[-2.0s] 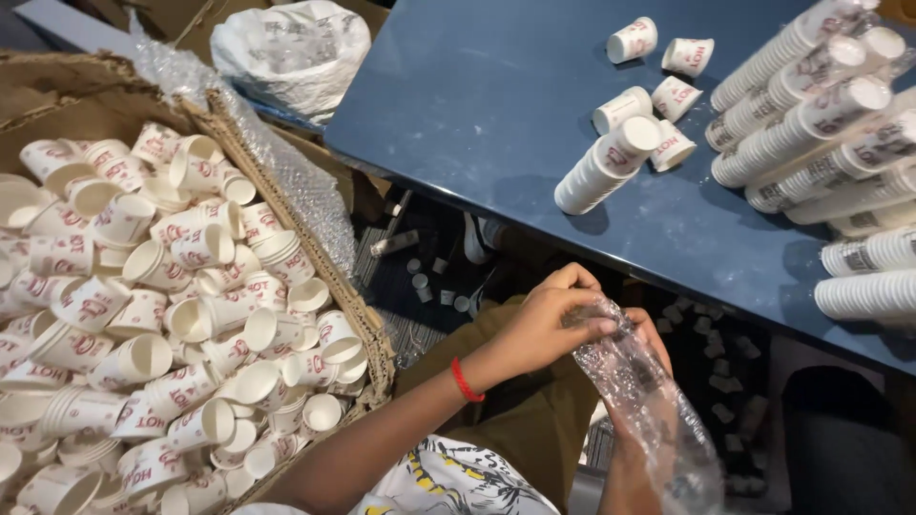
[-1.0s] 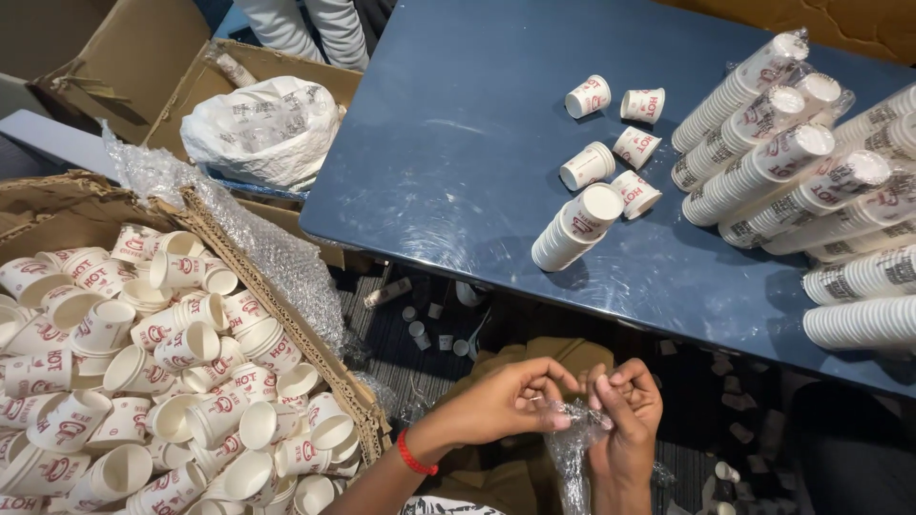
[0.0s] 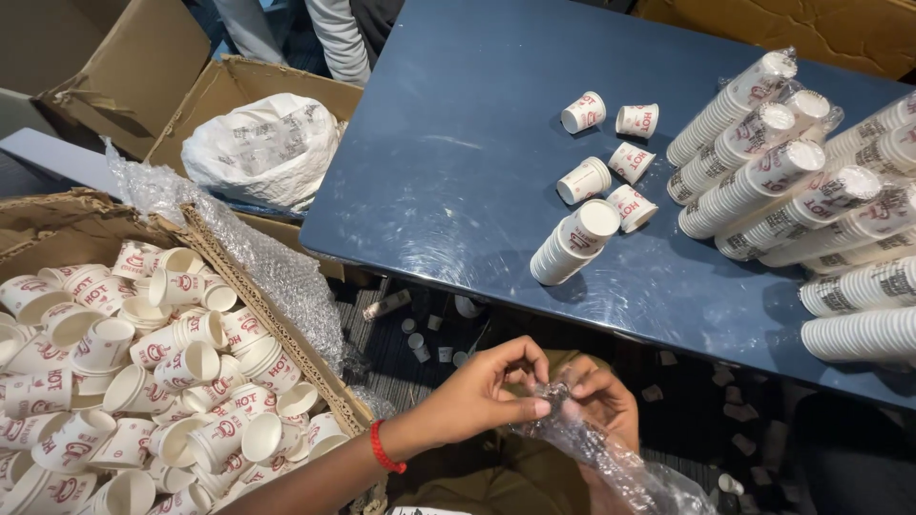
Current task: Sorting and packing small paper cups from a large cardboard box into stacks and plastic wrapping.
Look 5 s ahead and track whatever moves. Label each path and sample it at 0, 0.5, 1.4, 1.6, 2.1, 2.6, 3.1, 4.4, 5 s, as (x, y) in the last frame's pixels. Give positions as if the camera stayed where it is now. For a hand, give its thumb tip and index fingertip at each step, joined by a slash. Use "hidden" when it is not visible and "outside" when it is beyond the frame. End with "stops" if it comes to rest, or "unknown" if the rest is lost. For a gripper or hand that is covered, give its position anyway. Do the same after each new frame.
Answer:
clear plastic sleeve: (608, 455) (594, 443) (639, 245) (663, 267) (494, 152) (529, 162) (626, 217) (438, 238) (411, 228)
white paper cup with red print: hidden hidden (578, 229) (594, 214) (552, 193) (559, 199) (572, 215) (486, 255) (476, 246)
white paper cup with red print: hidden hidden hidden hidden hidden hidden (525, 163) (617, 146) (574, 229)
left hand: (546, 406)/(544, 386) (525, 381)/(512, 368) (534, 229)/(551, 203) (542, 201)/(562, 167) (533, 213)/(545, 203) (532, 213)/(539, 204) (531, 210)/(556, 182) (457, 263)/(466, 269) (457, 231)/(470, 226)
right hand: (564, 407)/(573, 396) (556, 397)/(556, 379) (597, 251)/(607, 237) (619, 210)/(614, 179) (578, 228)/(581, 204) (571, 231)/(599, 200) (569, 249)/(609, 205) (596, 164)/(623, 119) (550, 270)/(575, 249)

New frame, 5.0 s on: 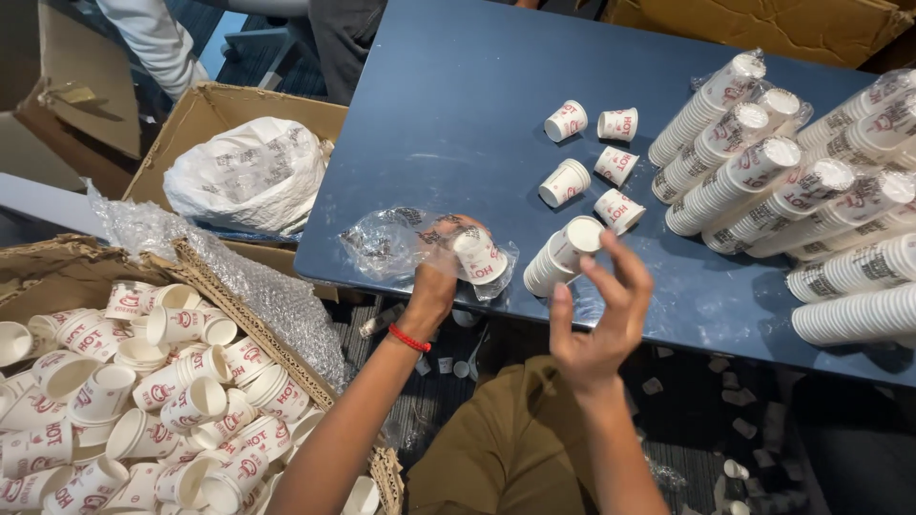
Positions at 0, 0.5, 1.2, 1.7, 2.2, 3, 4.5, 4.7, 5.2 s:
clear plastic sleeve: (412, 246) (401, 249) (422, 305) (416, 295) (413, 281) (441, 287) (454, 300) (453, 302) (498, 395)
white paper cup with red print: (615, 166) (615, 166) (615, 166) (615, 166) (615, 166) (615, 166) (584, 230) (562, 229) hidden
white paper cup with red print: (479, 257) (480, 255) (501, 272) (495, 304) (540, 319) (562, 239) hidden hidden hidden
left hand: (459, 245)/(472, 239) (456, 244)/(456, 231) (489, 247)/(494, 242) (487, 280)/(493, 273) (465, 247)/(467, 242) (496, 247)/(499, 241) (503, 254)/(510, 250) (504, 252)/(511, 249) (530, 310)/(538, 297)
right hand: (564, 281)/(589, 259) (490, 280)/(508, 264) (493, 288)/(515, 281) (530, 305)/(513, 284) (533, 336)/(555, 302) (652, 194)/(668, 164) (570, 246)/(592, 215) (547, 253)/(566, 217) (558, 311)/(563, 280)

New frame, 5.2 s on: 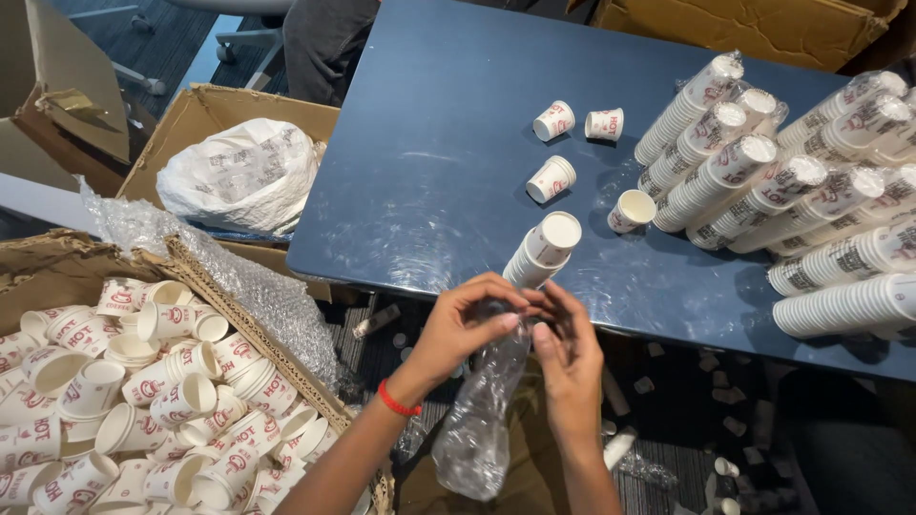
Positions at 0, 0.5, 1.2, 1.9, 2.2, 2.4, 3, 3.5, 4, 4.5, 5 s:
clear plastic sleeve: (482, 408) (562, 419) (560, 381) (643, 248) (622, 222) (618, 230) (591, 242) (543, 234) (534, 283) (530, 279) (541, 276)
tall stack of paper cups: (541, 253) (541, 253) (541, 253) (541, 253) (567, 241) (568, 248) (559, 255) (528, 255) (533, 282) (534, 276) (546, 272)
left hand: (516, 322)/(523, 308) (515, 333)/(532, 316) (522, 316)/(544, 291) (541, 249)/(561, 221) (525, 270)/(547, 236) (529, 284)/(549, 241) (515, 290)/(518, 250) (503, 308)/(497, 309) (545, 388)/(535, 383) (540, 363)/(555, 341) (559, 313)/(537, 260)
right hand: (544, 323)/(550, 292) (570, 332)/(560, 314) (580, 337)/(581, 329) (586, 261)/(587, 247) (578, 272)/(579, 259) (578, 274)/(579, 262) (567, 284)/(571, 271) (528, 340)/(548, 302) (563, 342)/(572, 348) (579, 323)/(584, 337) (539, 308)/(557, 280)

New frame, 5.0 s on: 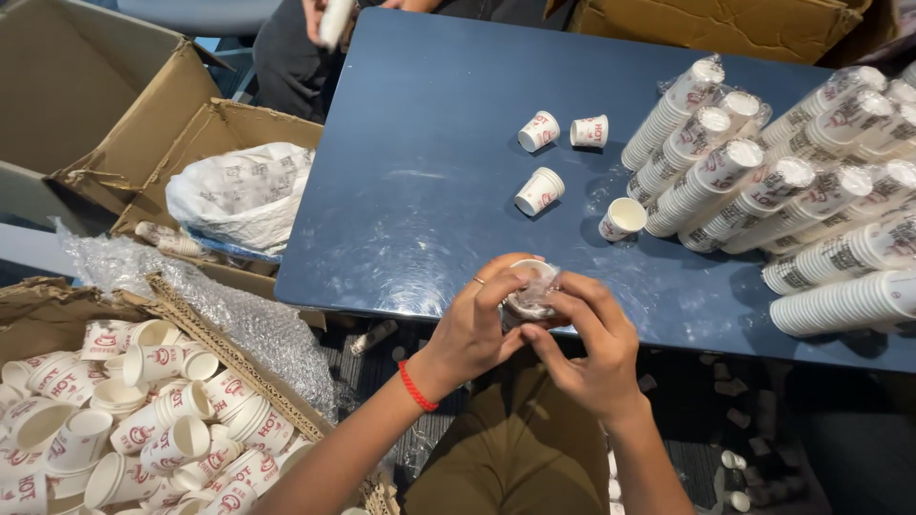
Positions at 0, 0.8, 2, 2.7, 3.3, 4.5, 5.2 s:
clear plastic sleeve: (528, 290) (620, 339) (730, 233) stops
tall stack of paper cups: (528, 290) (623, 339) (730, 233) stops
white paper cup with red print: (538, 132) (538, 132) (538, 132) (538, 132) (538, 132) (543, 259) hidden
white paper cup with red print: (588, 132) (588, 132) (588, 132) (588, 132) (588, 132) (585, 249) (537, 276)
short stack of paper cups: (538, 192) (538, 192) (534, 206) (541, 269) (536, 283) (534, 272) (530, 280)
white paper cup with red print: (623, 219) (623, 219) (604, 219) (551, 263) (541, 276) hidden hidden
left hand: (547, 327)/(523, 276) (571, 328)/(541, 287) (542, 233)/(550, 202) (548, 291)/(537, 228) (540, 179)/(521, 121) (546, 280)/(538, 221) (530, 326)/(510, 241)
right hand: (527, 323)/(545, 294) (630, 368)/(708, 367) (585, 245)/(578, 216) (531, 281)/(553, 252) (564, 168)/(566, 119) (572, 257)/(601, 248) (517, 286)/(548, 262)

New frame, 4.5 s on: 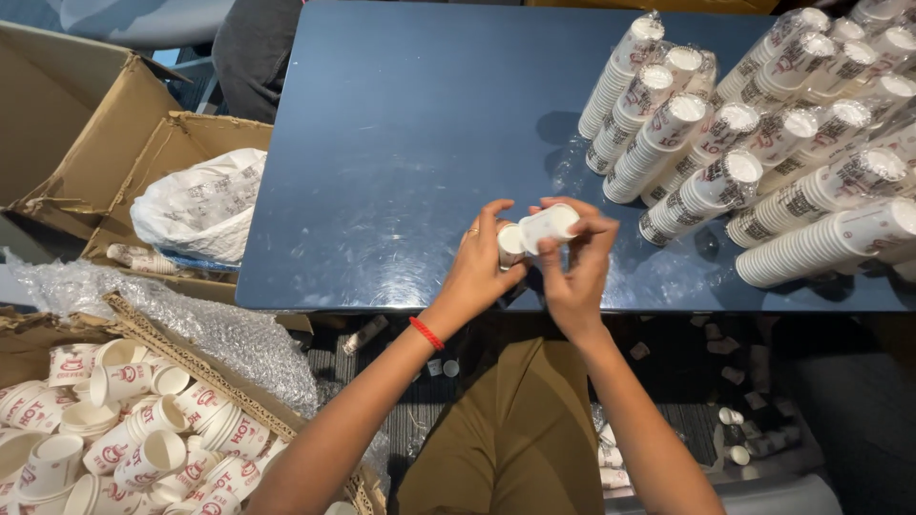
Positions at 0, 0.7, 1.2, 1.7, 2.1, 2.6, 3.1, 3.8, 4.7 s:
white paper cup with red print: (548, 226) (503, 257) hidden hidden hidden hidden hidden hidden hidden
short stack of paper cups: (510, 255) (508, 259) (531, 255) stops
left hand: (522, 263)/(509, 202) (506, 309)/(478, 224) outside/(25, 484) outside outside outside outside outside outside
right hand: (541, 236)/(571, 225) (491, 270)/(519, 244) (336, 401)/(341, 378) outside/(149, 512) outside/(170, 501) outside outside outside outside

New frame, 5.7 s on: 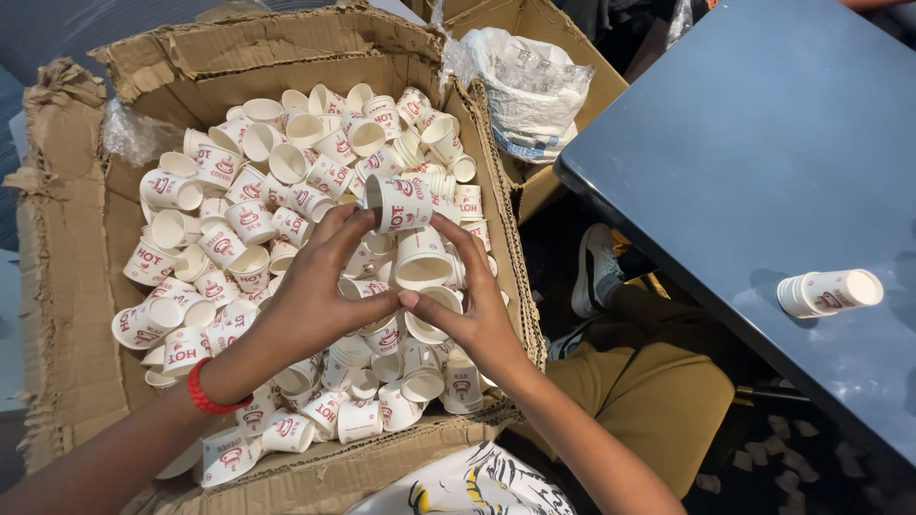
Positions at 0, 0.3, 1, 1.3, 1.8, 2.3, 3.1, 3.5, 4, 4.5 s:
bunch of paper cups: (411, 257) (459, 239) outside outside outside outside outside stops
white paper cup with red print: hidden hidden hidden hidden hidden (835, 161) (790, 157) (806, 193) (827, 229) (829, 217)
left hand: (400, 302)/(371, 216) (448, 290)/(420, 193) outside outside outside (845, 175)/(859, 133) (814, 173)/(825, 128) (818, 202)/(826, 162) (832, 254)/(852, 219) (839, 242)/(853, 204)
right hand: (403, 301)/(432, 219) (448, 284)/(483, 201) outside outside outside outside outside outside outside outside

